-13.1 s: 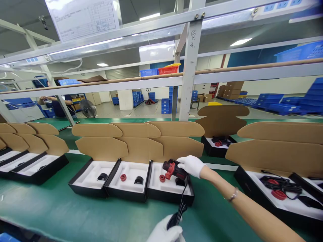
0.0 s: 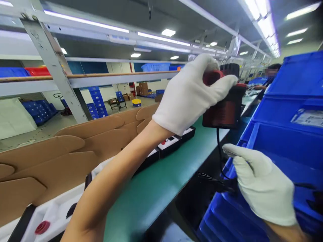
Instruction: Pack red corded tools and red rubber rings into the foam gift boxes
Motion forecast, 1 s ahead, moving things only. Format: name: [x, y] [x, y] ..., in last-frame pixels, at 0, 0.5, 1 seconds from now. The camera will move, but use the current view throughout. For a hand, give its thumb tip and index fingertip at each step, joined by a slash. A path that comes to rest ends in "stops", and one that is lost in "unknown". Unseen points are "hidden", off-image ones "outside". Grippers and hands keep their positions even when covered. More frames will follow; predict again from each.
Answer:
red and black corded tool: [223, 97] [192, 122] [190, 129]
left hand: [228, 77]/[215, 82] [195, 108]/[186, 111] [188, 119]/[185, 117]
right hand: [236, 157]/[227, 147] [151, 236]/[155, 236] [171, 224]/[169, 224]

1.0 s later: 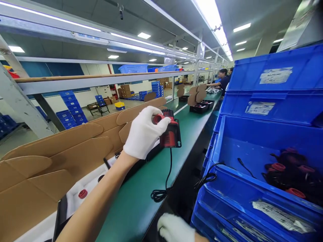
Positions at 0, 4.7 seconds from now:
right hand: [163, 228]/[161, 229] [109, 183]/[106, 180]

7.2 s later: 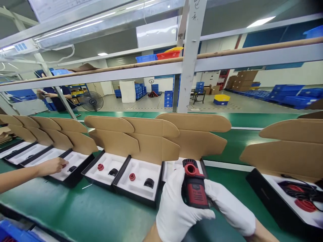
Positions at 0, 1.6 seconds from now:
red and black corded tool: [194, 185] [192, 165]
left hand: [211, 218]/[181, 169] [198, 225]/[195, 215]
right hand: [201, 182]/[187, 182] [194, 159]/[192, 159]

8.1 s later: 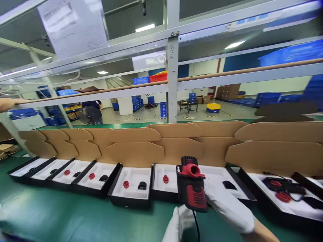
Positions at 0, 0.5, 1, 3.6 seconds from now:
red and black corded tool: [192, 184] [209, 160] [219, 170] outside
right hand: [198, 182]/[184, 180] [216, 158]/[207, 161] [222, 164]/[219, 163] unknown

